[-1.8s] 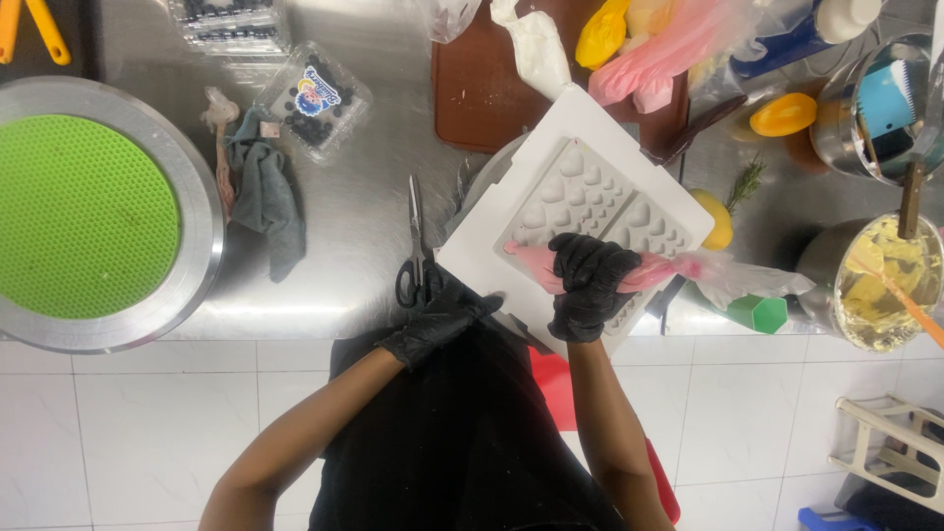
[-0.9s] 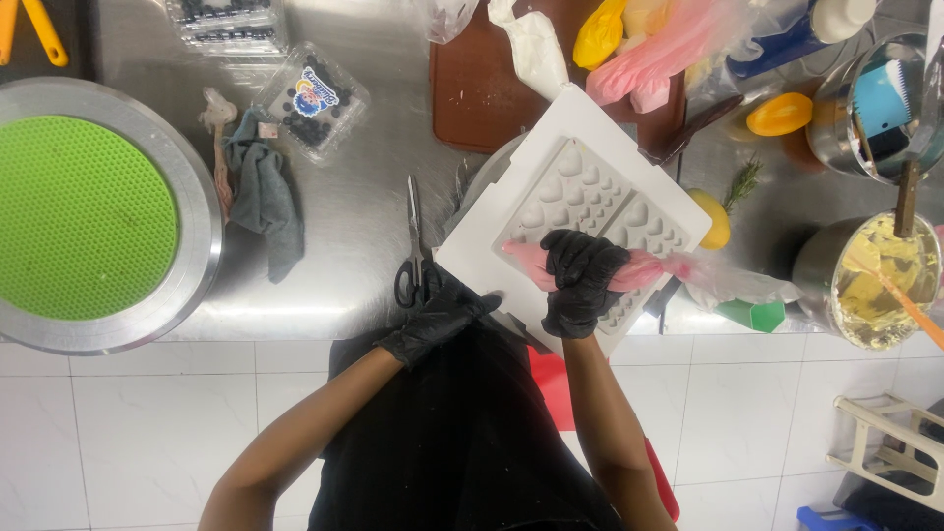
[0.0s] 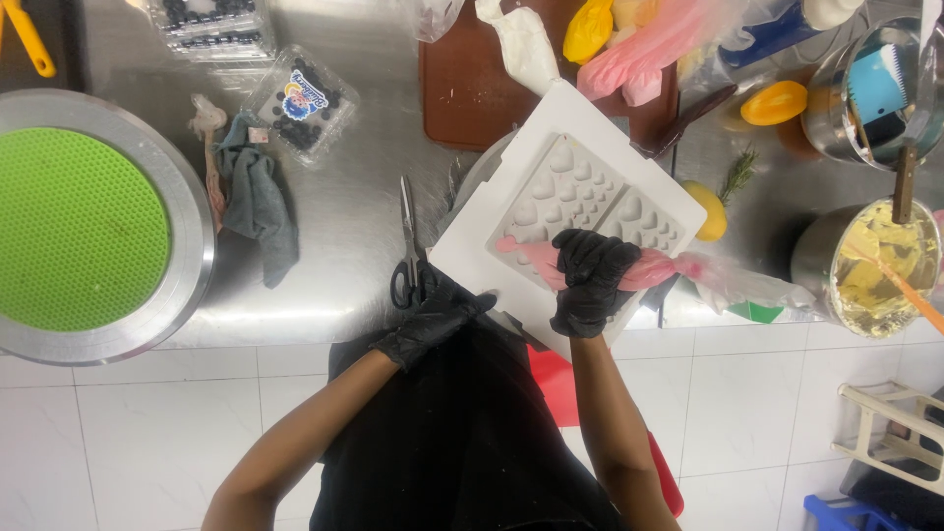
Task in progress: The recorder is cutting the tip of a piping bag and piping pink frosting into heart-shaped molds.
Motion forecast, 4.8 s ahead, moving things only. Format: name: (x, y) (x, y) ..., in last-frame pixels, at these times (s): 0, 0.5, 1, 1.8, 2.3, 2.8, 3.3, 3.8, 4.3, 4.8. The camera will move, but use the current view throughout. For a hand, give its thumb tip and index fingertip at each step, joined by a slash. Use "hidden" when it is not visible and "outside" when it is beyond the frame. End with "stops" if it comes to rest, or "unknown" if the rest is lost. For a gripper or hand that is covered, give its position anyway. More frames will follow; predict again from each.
pink frosting piping bag: (630, 268) (628, 267) (626, 269) (622, 269) (622, 265) (620, 264) (618, 262) (626, 257) (623, 251) (620, 265)
left hand: (492, 300)/(479, 285) (492, 301)/(471, 268) (495, 303)/(462, 256) (493, 301)/(469, 258) (494, 302)/(479, 297) (492, 302)/(480, 288) (492, 301)/(484, 300) (491, 304)/(475, 298) stops
right hand: (630, 248)/(589, 270) (629, 245)/(588, 267) (621, 245)/(586, 269) (616, 250)/(581, 271) (614, 242)/(577, 265) (610, 239)/(575, 262) (600, 235)/(575, 255) (628, 233)/(593, 255) (688, 222)/(663, 257) (683, 234)/(656, 238)

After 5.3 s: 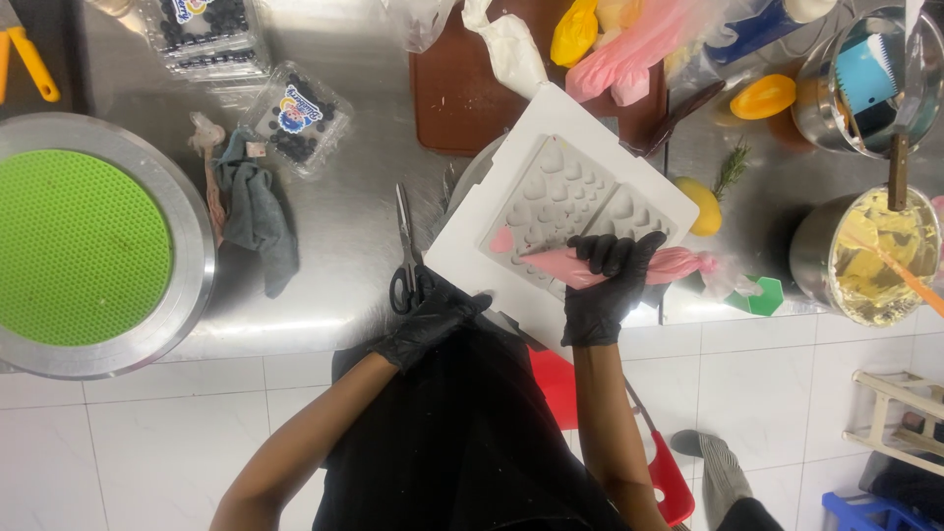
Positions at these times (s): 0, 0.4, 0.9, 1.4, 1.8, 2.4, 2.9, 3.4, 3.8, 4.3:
pink frosting piping bag: (617, 265) (622, 275) (623, 278) (628, 279) (631, 278) (629, 275) (631, 276) (624, 272) (625, 267) (613, 277)
left hand: (486, 306)/(474, 308) (488, 300)/(473, 285) (487, 302)/(470, 310) (487, 299)/(475, 294) (485, 301)/(476, 305) (482, 308)/(470, 309) (484, 302)/(474, 303) (483, 302)/(474, 302) (483, 303)/(475, 303) (478, 291)/(472, 290)
right hand: (662, 238)/(622, 271) (640, 246)/(599, 280) (639, 251)/(596, 284) (644, 250)/(599, 284) (641, 248)/(598, 282) (641, 243)/(599, 277) (641, 245)/(599, 280) (634, 242)/(594, 277) (653, 237)/(612, 273) (675, 250)/(638, 284)

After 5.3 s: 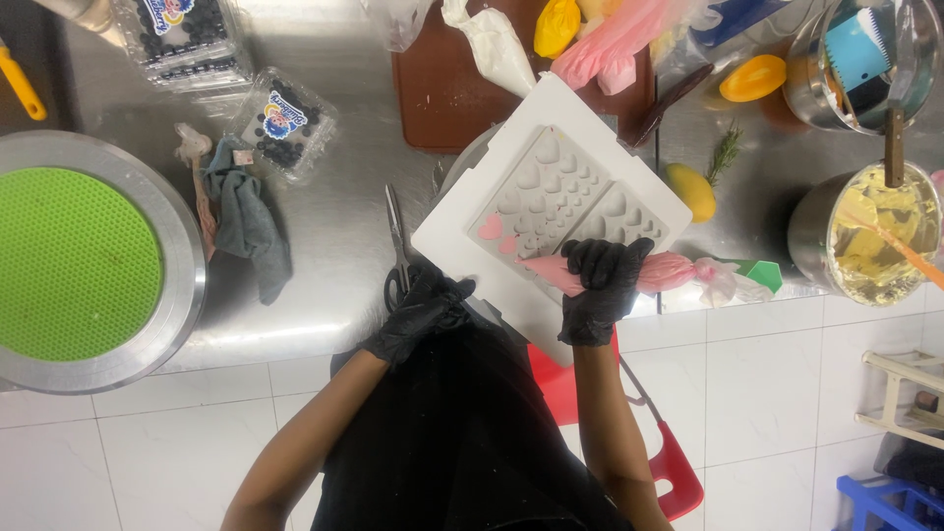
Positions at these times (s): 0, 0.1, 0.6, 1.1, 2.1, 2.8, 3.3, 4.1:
pink frosting piping bag: (627, 273) (627, 273) (627, 272) (630, 274) (622, 266) (625, 270) (629, 272) (622, 249)
right hand: (644, 242)/(610, 281) (646, 241)/(611, 282) (647, 242)/(611, 279) (652, 244)/(612, 283) (652, 235)/(614, 273) (651, 241)/(614, 279) (655, 241)/(616, 279) (660, 219)/(622, 255)

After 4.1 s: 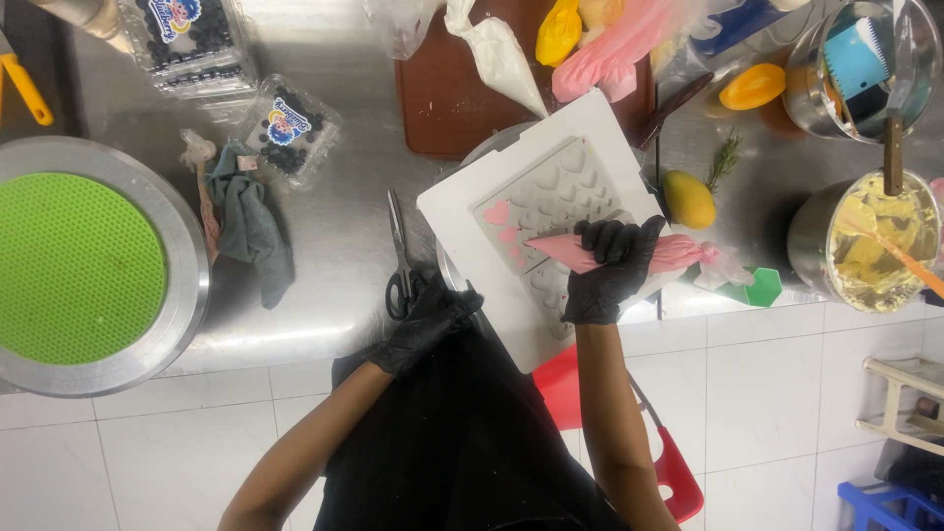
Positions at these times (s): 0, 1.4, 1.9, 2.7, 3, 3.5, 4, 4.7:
pink frosting piping bag: (624, 252) (633, 258) (637, 257) (624, 228) (624, 226) (627, 230) (635, 231) (639, 224)
right hand: (662, 223)/(624, 258) (663, 227)/(626, 266) (665, 226)/(627, 264) (662, 198)/(634, 233) (658, 198)/(628, 229) (659, 198)/(625, 237) (665, 199)/(630, 237) (665, 193)/(632, 229)

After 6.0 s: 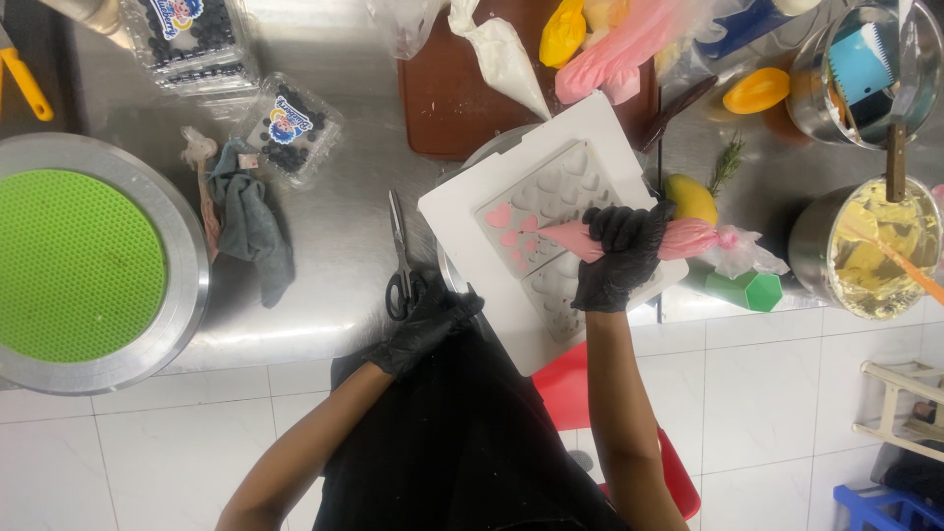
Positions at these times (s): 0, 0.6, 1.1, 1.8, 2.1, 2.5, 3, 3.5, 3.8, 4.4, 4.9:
pink frosting piping bag: (637, 239) (633, 235) (620, 207) (614, 201) (616, 199) (619, 199) (622, 194) (620, 194) (621, 196) (628, 198) (630, 200)
right hand: (668, 208)/(632, 246) (678, 203)/(640, 241) (668, 175)/(633, 211) (650, 171)/(616, 204) (652, 168)/(618, 201) (655, 165)/(621, 202) (651, 160)/(616, 198) (650, 159)/(617, 199) (648, 160)/(616, 202) (654, 161)/(621, 203) (656, 165)/(623, 206)

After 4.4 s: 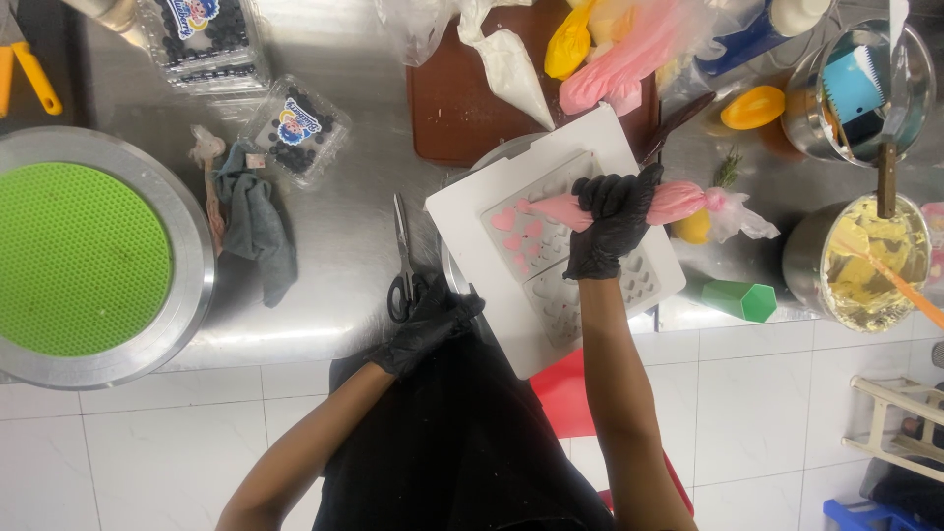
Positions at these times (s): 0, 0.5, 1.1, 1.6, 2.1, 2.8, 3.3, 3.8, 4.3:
right hand: (655, 172)/(622, 212) (656, 175)/(624, 215) (659, 175)/(625, 214) (654, 173)/(626, 213) (657, 166)/(625, 201) (650, 165)/(620, 190) (655, 176)/(621, 210) stops

